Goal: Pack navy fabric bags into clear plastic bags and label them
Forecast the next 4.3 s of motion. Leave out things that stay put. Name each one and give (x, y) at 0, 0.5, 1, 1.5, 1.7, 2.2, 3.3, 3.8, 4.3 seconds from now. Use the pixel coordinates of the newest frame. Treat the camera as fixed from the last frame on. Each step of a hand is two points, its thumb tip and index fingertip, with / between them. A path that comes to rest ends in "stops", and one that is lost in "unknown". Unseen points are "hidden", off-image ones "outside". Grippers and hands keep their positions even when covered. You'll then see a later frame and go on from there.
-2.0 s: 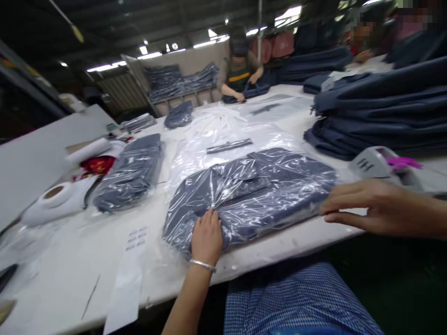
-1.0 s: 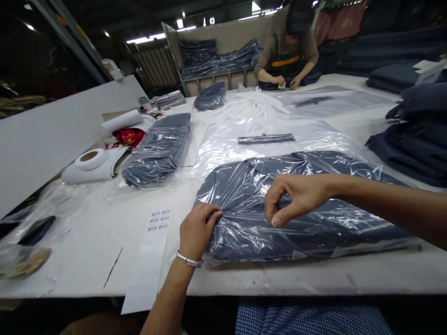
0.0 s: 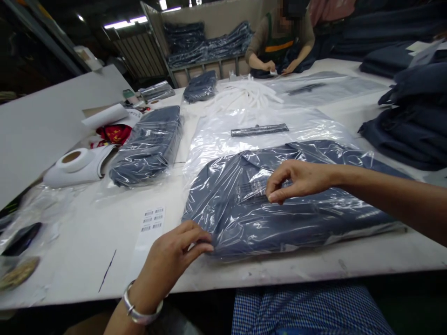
navy bag in clear plastic: (283, 200) (290, 197) (281, 197) (291, 200) (292, 200) (275, 202) (323, 210) (318, 210) (313, 211)
left hand: (212, 246)/(211, 241) (212, 225)/(210, 224) (213, 222)/(206, 225) (213, 218)/(206, 227) (212, 217)/(207, 227) (211, 217)/(206, 228) (215, 214)/(212, 202) (270, 233)/(267, 206) (271, 232)/(292, 204)
right hand: (274, 202)/(276, 206) (275, 194)/(273, 194) (297, 209)/(293, 209) (307, 194)/(305, 193) (292, 209)/(292, 211) (228, 221)/(233, 216) (332, 254)/(312, 254) (335, 242)/(317, 234) (336, 246)/(333, 241)

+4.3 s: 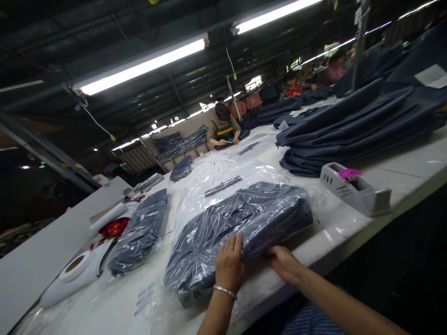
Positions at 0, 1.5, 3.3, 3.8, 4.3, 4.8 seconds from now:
navy bag in clear plastic: (236, 233) (230, 234) (211, 250) stops
white label sheet: (142, 309) (142, 309) (142, 309) outside outside outside
left hand: (234, 263)/(241, 234) (238, 279)/(244, 276) outside outside outside outside
right hand: (263, 252)/(262, 249) (244, 221)/(239, 211) (264, 313)/(244, 300) outside outside outside

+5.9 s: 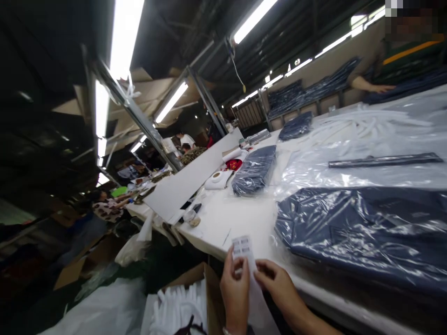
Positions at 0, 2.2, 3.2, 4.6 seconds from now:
white label sheet: (248, 274) (259, 220) stops
small barcode sticker: hidden (418, 280) (421, 208) (416, 223)
left hand: (246, 262)/(233, 247) (406, 266)/(376, 237) (386, 209)/(400, 203) (381, 225)/(420, 227)
right hand: (252, 271)/(249, 267) (426, 294)/(416, 289) (433, 205)/(436, 214) (421, 224)/(427, 232)

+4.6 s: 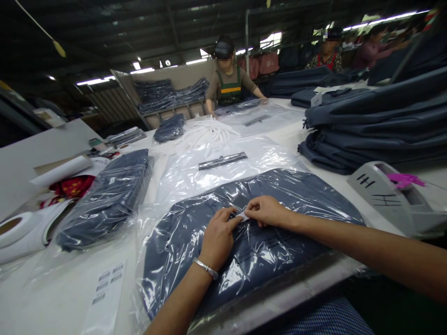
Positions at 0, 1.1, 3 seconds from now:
navy bag in clear plastic: (248, 237) (248, 237) (25, 203)
left hand: (229, 225)/(245, 217) (152, 249)/(131, 240) (47, 247)/(57, 247)
right hand: (245, 214)/(248, 217) (361, 246)/(364, 220) (104, 158)/(107, 160)

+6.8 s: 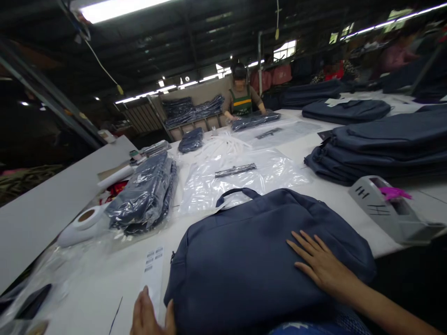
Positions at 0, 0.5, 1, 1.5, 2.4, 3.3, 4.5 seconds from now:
navy fabric bag with hang tags: (262, 261) (273, 259) stops
left hand: (176, 289)/(156, 276) (246, 282)/(248, 263) (205, 217)/(198, 226) (227, 208)/(230, 204) (218, 230)/(221, 225) (217, 226)/(212, 213) (210, 214)/(207, 207)
right hand: (294, 261)/(286, 240) (223, 249)/(220, 257) (230, 258)/(229, 265) (236, 253)/(230, 257) (239, 213)/(234, 214) (238, 229)/(230, 215) (237, 231)/(229, 213)

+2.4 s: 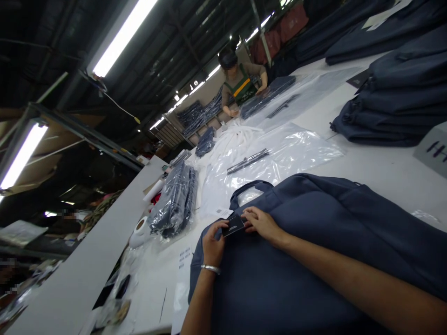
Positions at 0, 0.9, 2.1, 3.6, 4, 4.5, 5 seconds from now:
navy fabric bag with hang tags: (307, 256) (307, 256) (307, 256) (307, 256) (301, 252) (291, 251) (279, 251)
left hand: (224, 232)/(227, 227) (227, 227)/(223, 214) (216, 217)/(214, 209) (249, 242)/(252, 234) (249, 243)/(250, 233) (250, 244)/(253, 233) (258, 251)/(256, 235)
right hand: (243, 212)/(241, 213) (248, 229)/(238, 215) (247, 231)/(238, 212) (249, 193)/(248, 186) (246, 193)/(243, 190) (286, 285)/(271, 277) (330, 311)/(314, 324)

